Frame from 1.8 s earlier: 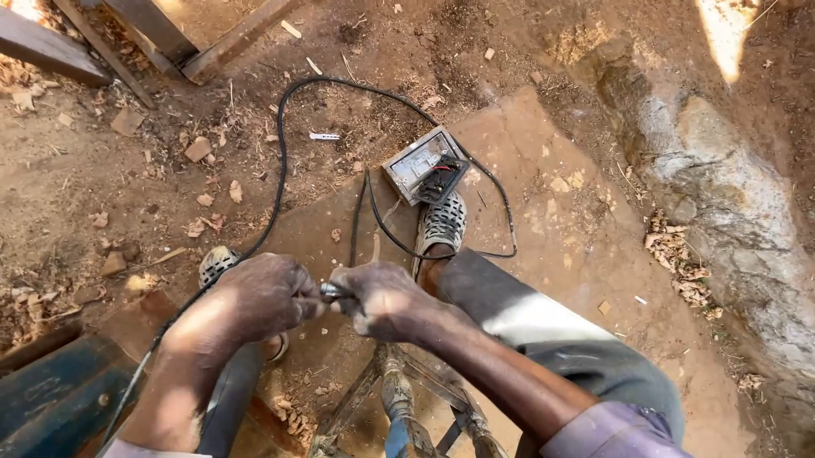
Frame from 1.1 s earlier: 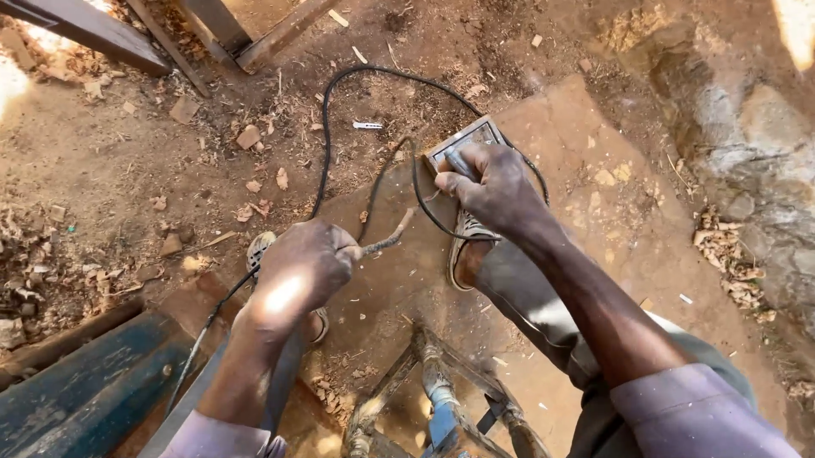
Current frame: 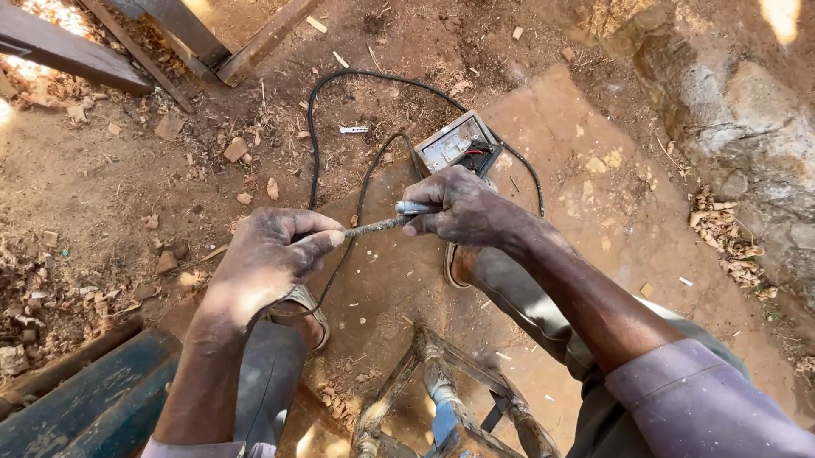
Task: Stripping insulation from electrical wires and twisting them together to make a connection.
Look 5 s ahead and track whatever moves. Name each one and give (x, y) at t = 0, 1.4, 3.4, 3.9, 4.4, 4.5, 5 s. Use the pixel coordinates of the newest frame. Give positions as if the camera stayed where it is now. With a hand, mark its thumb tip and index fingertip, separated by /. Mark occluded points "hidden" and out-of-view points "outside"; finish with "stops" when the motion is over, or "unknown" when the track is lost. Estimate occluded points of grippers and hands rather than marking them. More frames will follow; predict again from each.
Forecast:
long black electrical cable: (315, 178) (208, 320) (171, 349) (214, 329) (160, 354) (144, 354) (213, 315)
small silver-handled tool: (414, 207) (419, 209) hidden hidden hidden (348, 218) (377, 203)
left hand: (336, 235)/(344, 233) (355, 293)/(365, 281) (422, 175)/(410, 180) (478, 196)/(468, 199) (351, 162)/(347, 137) (309, 91)/(309, 107) (205, 345)/(212, 348)

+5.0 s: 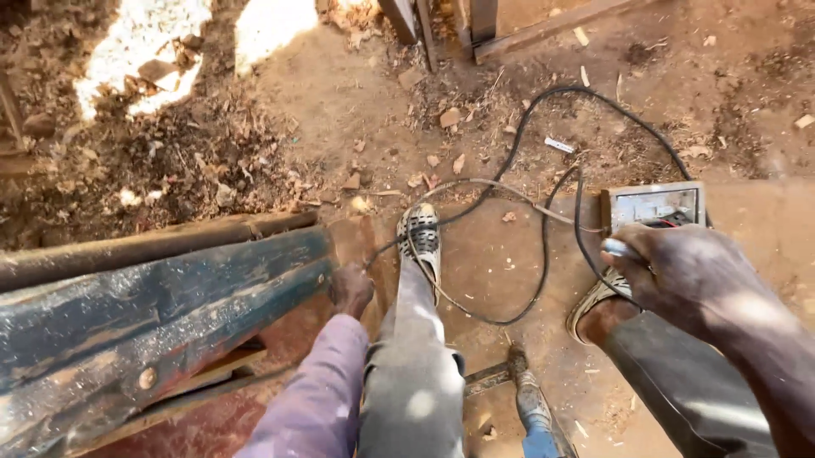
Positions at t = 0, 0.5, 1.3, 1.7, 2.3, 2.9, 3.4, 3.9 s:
long black electrical cable: (377, 253) (475, 257) outside outside outside outside outside outside
small silver-handled tool: (620, 249) (645, 357) outside outside outside outside outside outside
left hand: (362, 273)/(364, 277) (410, 289)/(417, 319) outside outside outside outside outside outside
right hand: (617, 260)/(633, 264) (589, 249)/(633, 282) outside outside outside outside outside outside

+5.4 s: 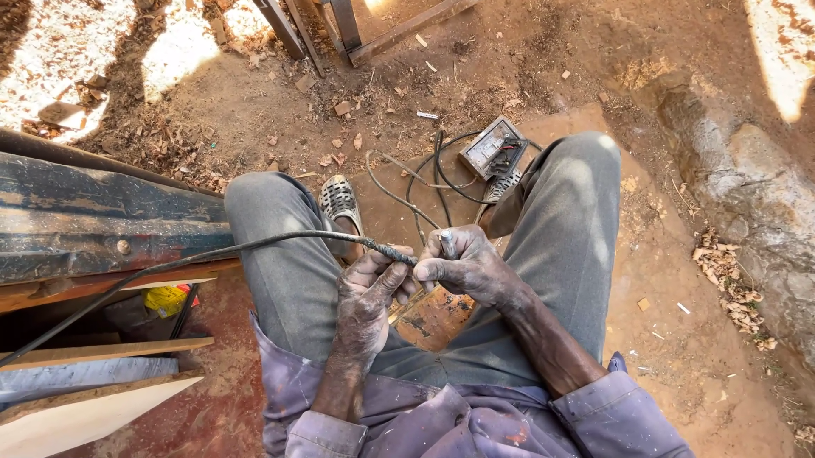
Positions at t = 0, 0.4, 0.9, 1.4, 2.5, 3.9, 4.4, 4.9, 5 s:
long black electrical cable: (388, 252) (391, 250) (399, 245) (391, 248) (369, 251) (387, 282) (390, 275) stops
small silver-handled tool: (447, 242) (448, 241) (448, 236) (447, 233) (419, 250) (403, 257) (414, 249) (412, 248) (421, 239)
left hand: (402, 265)/(408, 249) (414, 268)/(416, 261) (415, 262)/(412, 244) (403, 258)/(405, 264) (341, 242)/(354, 274) (366, 259)/(372, 256) (361, 253)/(372, 251) (370, 252)/(380, 248) (361, 247)/(373, 243)
right hand: (414, 271)/(425, 275) (415, 264)/(429, 275) (417, 261)/(427, 271) (416, 262)/(420, 262) (394, 261)/(403, 270) (398, 285)/(396, 295) (402, 280)/(398, 288) (387, 256)/(410, 287) (402, 246)/(413, 267)

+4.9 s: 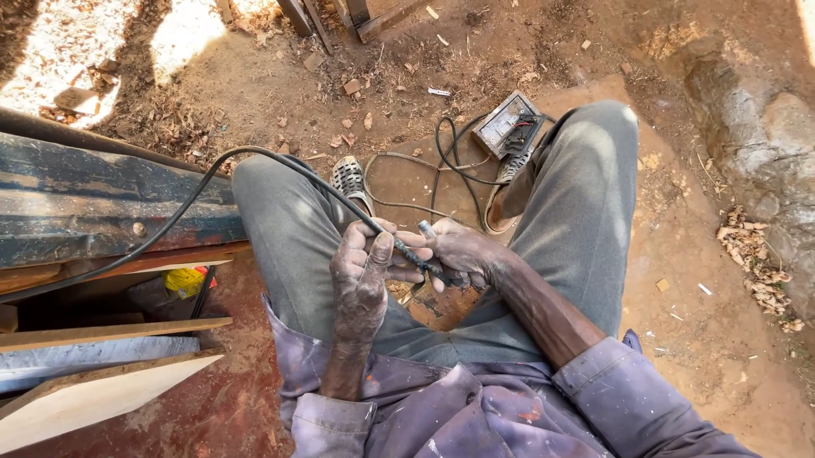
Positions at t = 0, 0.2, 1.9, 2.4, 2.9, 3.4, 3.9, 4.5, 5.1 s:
long black electrical cable: (411, 256) (407, 253) hidden hidden outside (54, 224) (363, 254) stops
small silver-handled tool: (427, 230) (436, 221) hidden hidden hidden hidden (386, 240) (408, 266) (410, 288)
right hand: (401, 239)/(425, 270) (416, 229)/(428, 249) unknown

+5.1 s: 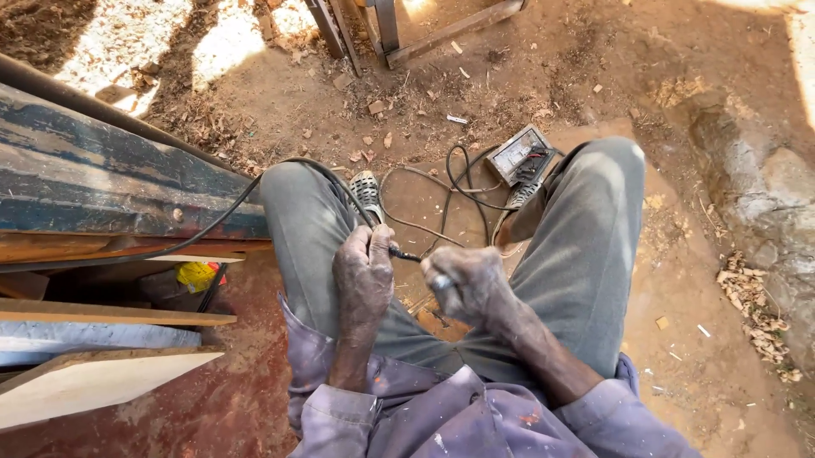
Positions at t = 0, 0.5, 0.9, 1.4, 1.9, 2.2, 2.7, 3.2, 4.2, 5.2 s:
long black electrical cable: (397, 252) (409, 254) (414, 259) (401, 253) (396, 246) (396, 251) (415, 242) (414, 243) (390, 235) (396, 226)
small silver-handled tool: (442, 286) (455, 222) (446, 220) (435, 219) (420, 286) (434, 284) (461, 213) (421, 210) (413, 261) hidden
left hand: (380, 223)/(390, 240) (391, 230)/(398, 249) (405, 235)/(409, 250) (383, 227)/(396, 231) (381, 219)/(394, 233) (386, 225)/(391, 247) (398, 226)/(393, 250) (408, 223)/(410, 239) (373, 211)/(382, 218) (384, 209)/(395, 220)
right hand: (429, 270)/(441, 288) (432, 222)/(427, 238) (405, 258)/(420, 273) (420, 244)/(405, 241) (399, 295)/(403, 272) (418, 283)/(442, 295) (449, 195)/(458, 215) (411, 231)/(414, 237) (368, 281)/(386, 284) (406, 195)/(406, 200)

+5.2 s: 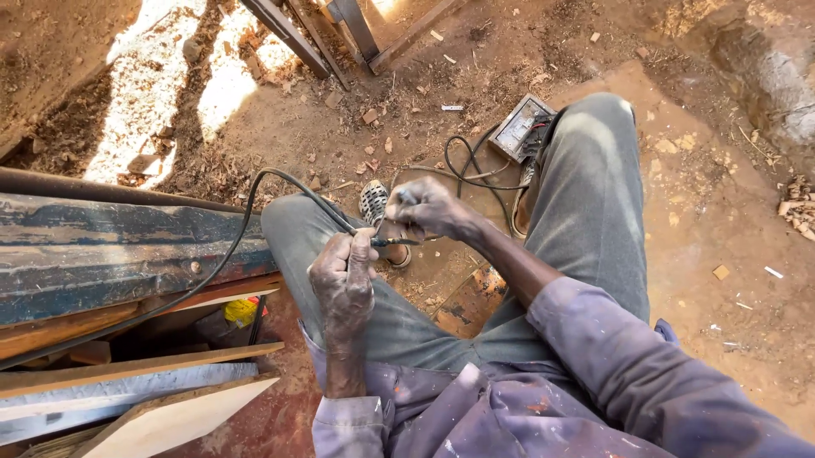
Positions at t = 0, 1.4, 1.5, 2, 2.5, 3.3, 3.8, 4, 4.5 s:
long black electrical cable: (382, 242) (375, 250) (374, 253) (387, 244) (396, 265) (384, 247) (386, 246) (379, 252) (380, 244)
small silver-handled tool: hidden (410, 275) (417, 266) (421, 198) (412, 239) (601, 136) hidden hidden hidden
yellow plastic container: hidden hidden hidden hidden outside outside (723, 193) (738, 203) (705, 120)
left hand: (359, 231)/(376, 238) (361, 225)/(377, 246) (358, 227)/(374, 248) (370, 235)/(376, 252) (379, 240)/(384, 242) (367, 227)/(381, 238) (373, 226)/(387, 244) (370, 230)/(381, 249) (413, 215)/(415, 239)
right hand: (390, 208)/(391, 213) (388, 278)/(405, 288) (392, 267)/(407, 282) (404, 209)/(400, 217) (414, 257)/(422, 275) (582, 151)/(572, 137) (744, 157)/(757, 148) (756, 173)/(758, 165) outside/(814, 81)

